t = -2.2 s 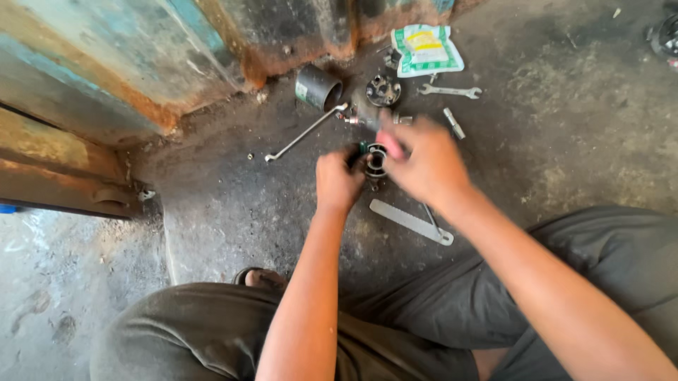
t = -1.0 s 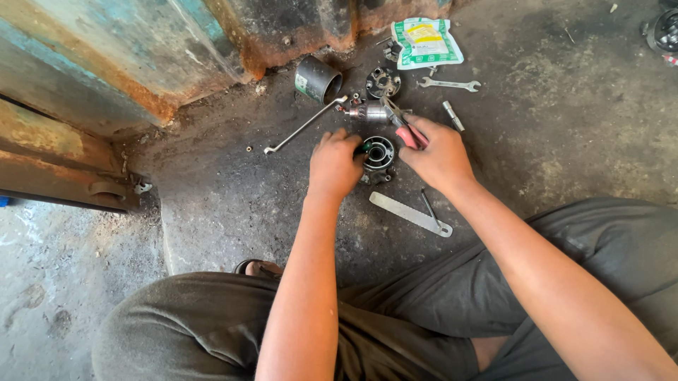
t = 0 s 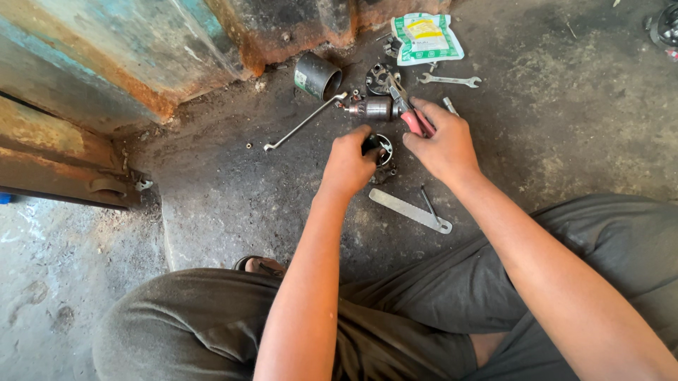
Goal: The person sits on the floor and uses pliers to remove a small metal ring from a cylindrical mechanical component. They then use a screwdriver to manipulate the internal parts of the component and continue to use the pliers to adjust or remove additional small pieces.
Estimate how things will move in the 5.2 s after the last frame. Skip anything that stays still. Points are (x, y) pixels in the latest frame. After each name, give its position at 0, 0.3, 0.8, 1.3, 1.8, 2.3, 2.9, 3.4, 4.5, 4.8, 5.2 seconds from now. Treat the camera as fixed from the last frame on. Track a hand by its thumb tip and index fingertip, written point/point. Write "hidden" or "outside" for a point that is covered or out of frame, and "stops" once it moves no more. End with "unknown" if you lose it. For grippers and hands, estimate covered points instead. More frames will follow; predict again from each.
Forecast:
pliers with pink-red handles: (411, 113) (409, 114) (402, 129) (403, 146) (421, 117) (420, 115) (413, 120) (406, 142) (429, 107) (415, 112) (426, 118)
small green-handled screwdriver: (369, 144) (376, 147) (377, 146) (381, 146) (367, 143) (372, 148) (383, 148) (385, 144) (374, 145) (379, 146) (378, 136)
left hand: (380, 151)/(373, 136) (382, 156)/(378, 142) (388, 151)/(380, 143) (394, 155)/(382, 149) (380, 147)/(369, 138) (382, 157)/(371, 148) (387, 157)/(384, 150) (385, 156)/(381, 149) (376, 156)/(374, 145) (377, 158)/(377, 148) (379, 143)/(372, 123)
right hand: (407, 137)/(415, 100) (408, 137)/(410, 91) (407, 154)/(402, 108) (404, 162)/(400, 124) (418, 141)/(426, 94) (415, 140)/(421, 92) (413, 140)/(414, 97) (409, 160)/(405, 127) (422, 130)/(431, 92) (412, 136)/(418, 91) (418, 138)/(427, 102)

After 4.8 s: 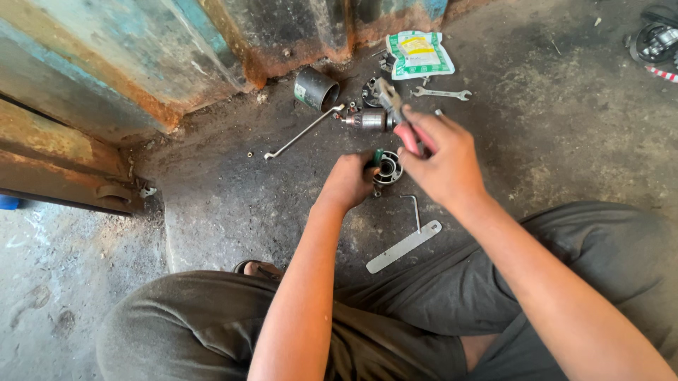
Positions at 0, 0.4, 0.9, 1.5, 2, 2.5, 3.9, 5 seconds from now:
pliers with pink-red handles: (407, 129) (418, 133) (419, 156) (397, 161) (392, 165) (407, 153) (385, 153) (381, 169)
small green-handled screwdriver: (376, 160) (374, 150) (372, 159) (362, 158) (356, 155) (365, 158) (364, 173) (366, 168)
left hand: (374, 171)/(374, 161) (375, 156)/(369, 138) (371, 172)/(366, 159) (360, 168)/(354, 164) (358, 166)/(349, 162) (371, 169)/(364, 162) (370, 181)/(364, 181) (372, 179)/(367, 171)
right hand: (404, 151)/(409, 110) (411, 152)/(420, 119) (414, 163)/(429, 146) (393, 174)/(396, 154) (388, 179)/(391, 157) (399, 166)/(405, 147) (381, 183)/(372, 149) (385, 179)/(368, 146)

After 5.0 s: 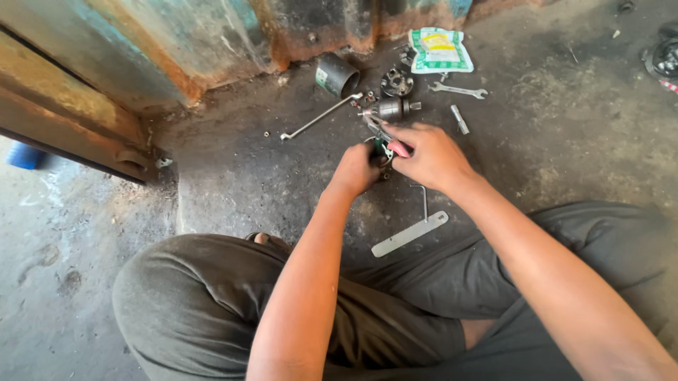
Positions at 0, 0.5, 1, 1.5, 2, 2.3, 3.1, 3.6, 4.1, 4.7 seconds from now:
pliers with pink-red handles: (395, 145) (405, 115) (400, 153) (418, 111) (398, 147) (434, 122) (419, 124) (427, 124) (415, 133) (425, 124)
left hand: (383, 161)/(379, 153) (382, 164)/(375, 158) (381, 167)/(378, 160) (383, 166)/(379, 159) (381, 171)/(380, 161) (381, 167)/(377, 156) (379, 162)/(374, 152) (382, 163)/(379, 154) (383, 145)/(372, 141) (379, 159)/(372, 150)
right hand: (397, 156)/(385, 123) (406, 144)/(399, 103) (402, 167)/(392, 129) (411, 142)/(404, 115) (406, 164)/(393, 122) (427, 142)/(430, 90) (416, 145)/(413, 97) (421, 143)/(421, 99) (412, 151)/(412, 113) (417, 141)/(424, 103)

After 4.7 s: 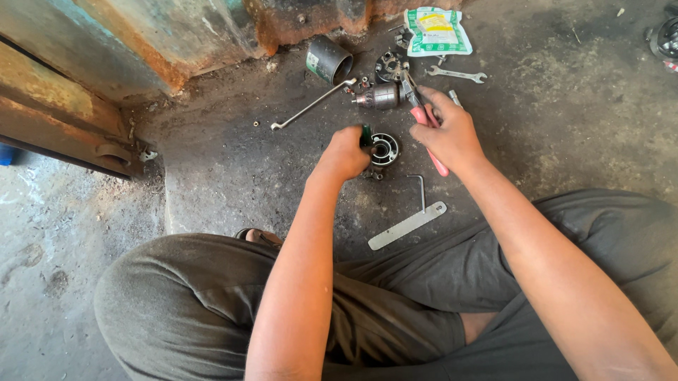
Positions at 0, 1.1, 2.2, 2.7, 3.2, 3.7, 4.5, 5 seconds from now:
pliers with pink-red handles: (422, 112) (417, 115) (389, 135) (424, 104) (420, 103) (410, 104) (387, 137) (402, 104)
small green-handled screwdriver: (366, 138) (351, 136) (372, 138) stops
left hand: (373, 151)/(366, 141) (365, 140)/(353, 139) (375, 148)/(372, 137) (376, 141)/(365, 120) (373, 145)/(369, 135) (371, 146)/(373, 132) (371, 146)/(374, 135) (370, 147)/(370, 129)
right hand: (414, 131)/(421, 90) (413, 134)/(412, 90) (387, 152)/(378, 111) (416, 122)/(422, 74) (411, 121)/(416, 71) (411, 124)/(403, 71) (390, 153)/(373, 108) (400, 133)/(390, 87)

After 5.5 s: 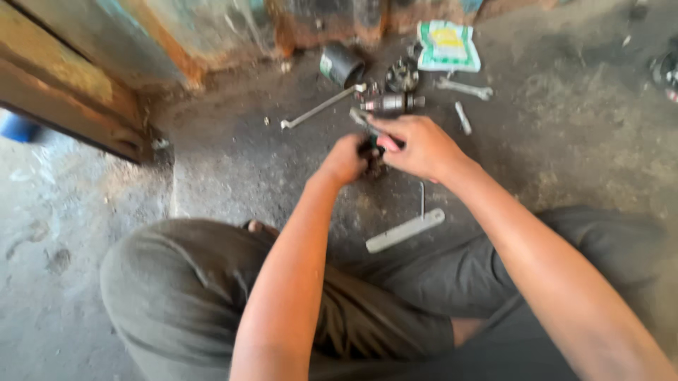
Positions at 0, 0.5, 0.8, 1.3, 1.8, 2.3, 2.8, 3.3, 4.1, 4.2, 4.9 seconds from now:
pliers with pink-red handles: (386, 139) (398, 125) (409, 113) (400, 143) (406, 109) (394, 146) (443, 107) (402, 123) (421, 117) (418, 114) (397, 116)
small green-handled screwdriver: (368, 146) (377, 140) (380, 138) (381, 140) (381, 140) (378, 140) (375, 137) (372, 139) stops
left hand: (374, 153)/(371, 144) (375, 151)/(378, 134) (378, 148)/(379, 133) (377, 152)/(381, 135) (377, 152)/(379, 141) (377, 155)/(376, 141) (372, 149)/(373, 129) stops
right hand: (387, 151)/(371, 113) (400, 144)/(392, 99) (408, 130)/(402, 81) (400, 156)/(391, 111) (398, 141)/(394, 106) (392, 160)/(382, 120) (435, 124)/(440, 76) (402, 139)/(399, 91) (417, 135)/(422, 89) (413, 135)/(418, 90) (397, 139)/(391, 95)

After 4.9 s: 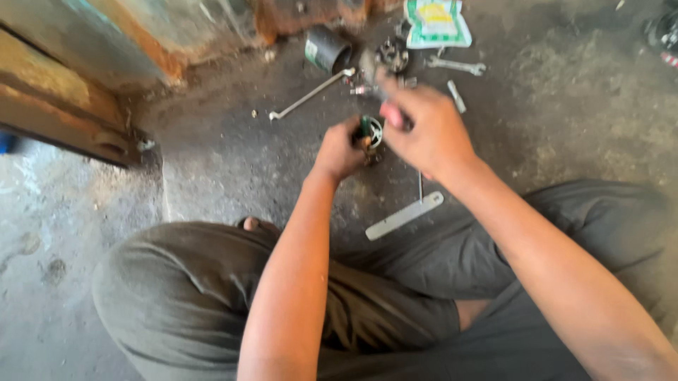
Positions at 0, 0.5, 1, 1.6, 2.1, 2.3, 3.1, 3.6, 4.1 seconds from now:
pliers with pink-red handles: (392, 108) (422, 103) (408, 94) (390, 133) (436, 91) (413, 90) (428, 95) (426, 129) (428, 133)
small green-handled screwdriver: (364, 128) (359, 128) (362, 129) (365, 130) (361, 129) (364, 130) (356, 127) (350, 108) (407, 129)
left hand: (365, 141)/(364, 120) (364, 138)/(356, 117) (363, 141)/(360, 114) (366, 144)/(363, 127) (364, 140)/(360, 119) (366, 142)/(364, 119) (361, 137)/(354, 121) (356, 116)/(347, 114) (378, 117)/(378, 99)
right hand: (393, 132)/(385, 86) (417, 124)/(414, 74) (405, 114)/(406, 57) (390, 145)/(375, 104) (429, 107)/(434, 56) (407, 110)/(410, 57) (416, 113)/(423, 58) (422, 142)/(424, 101) (412, 137)/(414, 137)

